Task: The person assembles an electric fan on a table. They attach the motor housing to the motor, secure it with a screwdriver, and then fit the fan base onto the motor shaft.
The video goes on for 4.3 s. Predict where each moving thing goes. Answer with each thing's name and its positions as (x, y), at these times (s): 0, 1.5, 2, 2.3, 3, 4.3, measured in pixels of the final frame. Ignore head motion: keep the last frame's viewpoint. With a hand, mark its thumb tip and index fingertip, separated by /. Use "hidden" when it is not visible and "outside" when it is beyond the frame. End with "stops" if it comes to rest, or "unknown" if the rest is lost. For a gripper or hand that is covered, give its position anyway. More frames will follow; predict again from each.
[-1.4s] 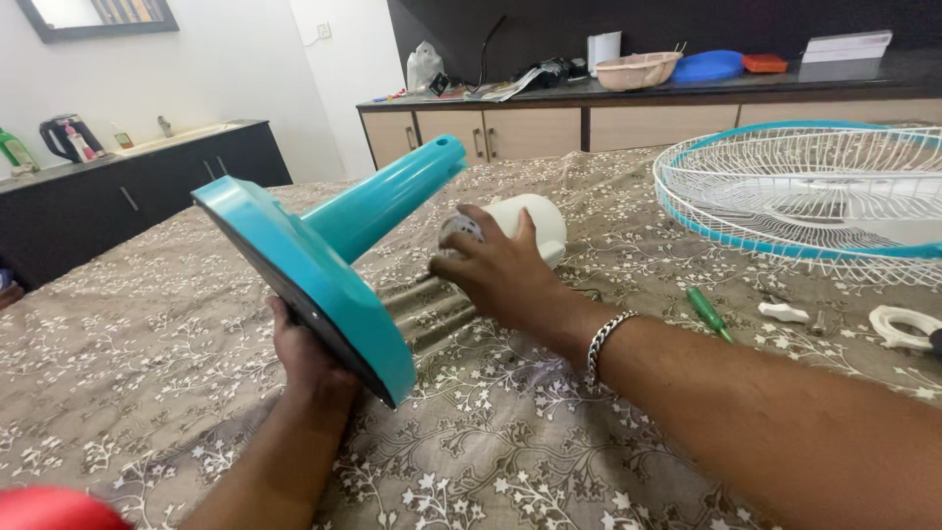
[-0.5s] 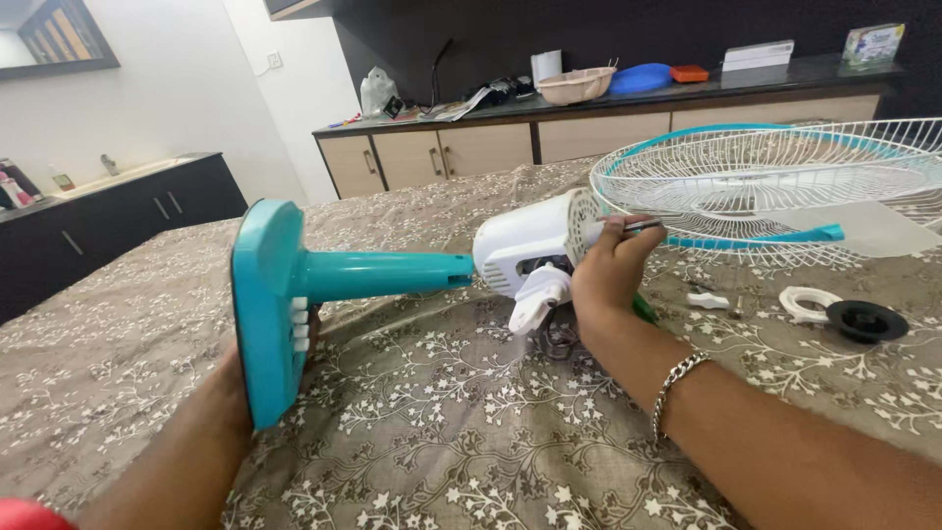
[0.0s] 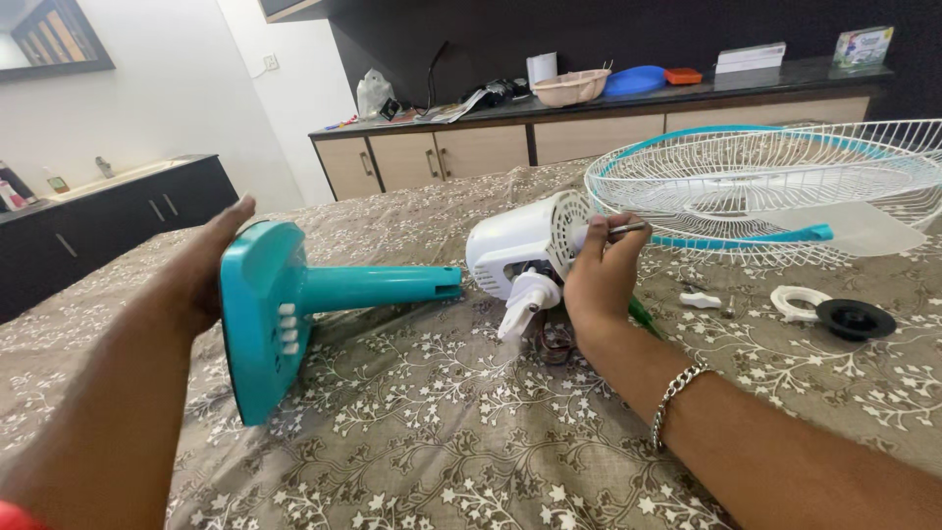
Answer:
teal fan base with stand: (291, 305) (261, 385) (288, 368) (265, 330) (255, 316) (255, 316)
left hand: (246, 205)/(276, 238) (358, 275)/(354, 252) (396, 307)/(401, 281) (335, 464)/(397, 391) (526, 335)/(508, 231) (492, 242)/(491, 246)
right hand: (598, 218)/(607, 223) (575, 219)/(577, 226) (577, 221)/(582, 228) (578, 218)/(584, 225) (577, 228)/(590, 228) (524, 287)/(566, 200)

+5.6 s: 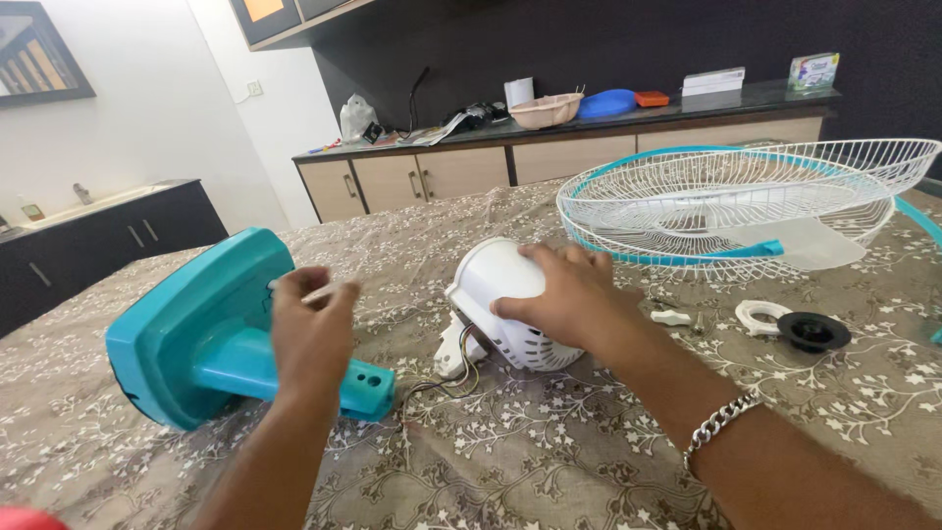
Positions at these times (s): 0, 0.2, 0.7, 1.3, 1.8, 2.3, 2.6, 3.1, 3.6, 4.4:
teal fan base with stand: (228, 339) (228, 339) (239, 343) (233, 345) (234, 344) (247, 342) (245, 344) (289, 315) (308, 314) (295, 283)
white fan motor housing: (512, 305) (504, 310) (514, 307) (519, 302) (510, 307) (516, 308) (524, 311) (553, 308) (557, 302) (535, 317)
left hand: (351, 287)/(325, 277) (281, 357)/(222, 374) (326, 341)/(329, 356) (329, 334)/(320, 342) (333, 336)/(323, 346) (344, 334)/(349, 344) (340, 331)/(364, 341) (384, 294)/(395, 304) (422, 300)/(442, 307) (398, 298)/(418, 299)
right hand: (499, 315)/(530, 252) (484, 324)/(485, 260) (466, 390)/(439, 369) (455, 410)/(447, 394) (480, 376)/(445, 361) (483, 381)/(437, 347) (475, 373)/(439, 333) (485, 337)/(461, 275) (466, 222)/(496, 220) (501, 300)/(526, 241)

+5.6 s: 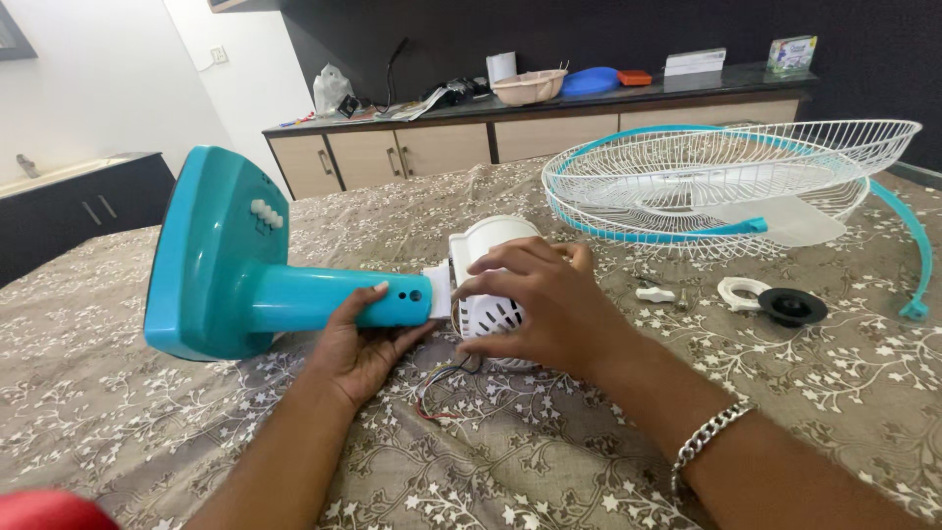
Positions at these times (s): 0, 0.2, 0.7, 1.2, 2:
right hand: (462, 361)/(466, 303) (492, 384)/(460, 310) (470, 323)/(480, 295) (607, 229)/(613, 223) (628, 262)/(637, 259)

